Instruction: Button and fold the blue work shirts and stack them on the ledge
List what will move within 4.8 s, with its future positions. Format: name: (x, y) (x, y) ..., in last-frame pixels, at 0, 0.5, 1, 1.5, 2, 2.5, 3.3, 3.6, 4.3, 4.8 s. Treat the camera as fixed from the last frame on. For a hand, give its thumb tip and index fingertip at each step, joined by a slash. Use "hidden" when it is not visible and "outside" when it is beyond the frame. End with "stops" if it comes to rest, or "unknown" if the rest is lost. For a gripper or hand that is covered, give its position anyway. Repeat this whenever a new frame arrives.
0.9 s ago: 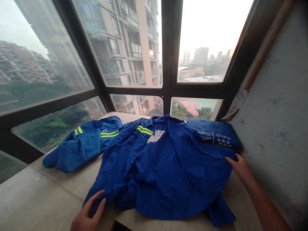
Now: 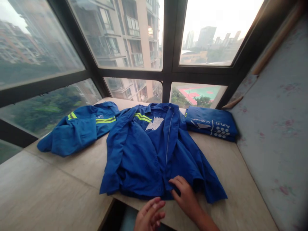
left hand: (157, 201)/(158, 198) (160, 186)/(160, 186) (163, 181)/(163, 186) (163, 181)/(163, 185) (163, 183)/(164, 188) (160, 182)/(163, 186) (161, 182)/(162, 187) (160, 181)/(162, 188) (162, 181)/(162, 187) (159, 181)/(159, 180)
right hand: (175, 189)/(168, 183) (173, 186)/(170, 187) (165, 178)/(163, 178) (167, 180)/(164, 179) (168, 179)/(165, 178) (164, 188)/(160, 178) (165, 183)/(162, 182) (165, 182)/(162, 185) (167, 184)/(164, 190) (165, 183)/(163, 187)

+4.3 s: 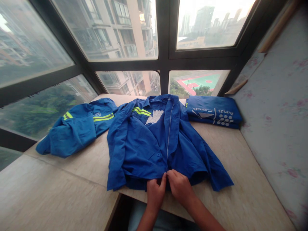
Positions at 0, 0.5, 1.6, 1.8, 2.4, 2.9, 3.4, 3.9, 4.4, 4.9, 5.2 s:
left hand: (166, 174)/(166, 179) (163, 174)/(163, 172) (165, 175)/(164, 177) (158, 179)/(160, 189) (161, 195)/(165, 203) (156, 163)/(157, 160) (157, 156)/(158, 157) stops
right hand: (171, 176)/(169, 182) (169, 175)/(168, 179) (166, 174)/(166, 174) (164, 187)/(161, 177) (178, 189)/(170, 189) (167, 161)/(168, 161) (163, 159)/(160, 155) (163, 160)/(159, 155) (164, 158)/(158, 156) (164, 160)/(158, 156) (162, 160)/(159, 158)

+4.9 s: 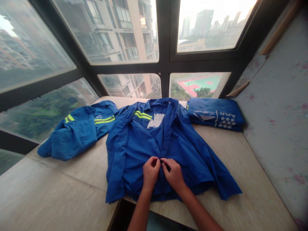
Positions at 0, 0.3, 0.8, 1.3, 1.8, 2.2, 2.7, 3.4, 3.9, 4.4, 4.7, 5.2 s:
blue work shirt with yellow stripes: (160, 150) (160, 149) (160, 151) (160, 152) (160, 156) (162, 163) (163, 166) stops
left hand: (159, 160)/(160, 161) (160, 161)/(160, 161) (161, 162)/(161, 162) (161, 164)/(163, 163) (159, 169)/(159, 171) (162, 179)/(162, 184) (158, 150)/(159, 149) (155, 156)/(155, 153) (155, 153)/(156, 152) (160, 152)/(159, 151) (158, 152)/(160, 152) (158, 149)/(159, 150)
right hand: (165, 164)/(160, 160) (163, 163)/(160, 162) (165, 163)/(162, 163) (166, 161)/(165, 164) (165, 166)/(163, 167) (168, 175)/(165, 170) (169, 179)/(167, 175) (171, 180)/(166, 174) (172, 180)/(166, 174) (172, 181)/(166, 174) (172, 181)/(166, 174) (172, 157)/(173, 154)

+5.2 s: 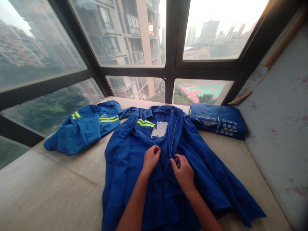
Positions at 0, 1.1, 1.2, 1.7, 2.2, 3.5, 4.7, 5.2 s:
right hand: (173, 160)/(174, 157) (166, 157)/(164, 153) (165, 157)/(164, 153) (165, 157)/(162, 153) (165, 159)/(161, 153) (164, 159)/(163, 153) (164, 154)/(162, 156) (163, 149)/(163, 152)

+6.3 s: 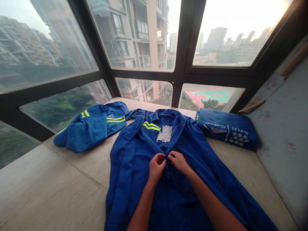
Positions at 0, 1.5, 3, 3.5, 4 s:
blue work shirt with yellow stripes: (167, 172) (166, 171) (167, 166) stops
left hand: (167, 161)/(166, 157) (160, 146)/(160, 147) (164, 139)/(164, 139) (162, 137)/(162, 137) (164, 138)/(164, 139)
right hand: (169, 156)/(168, 160) (172, 157)/(170, 159) (174, 140)/(174, 140) (167, 139)/(165, 138) (168, 139)/(166, 137)

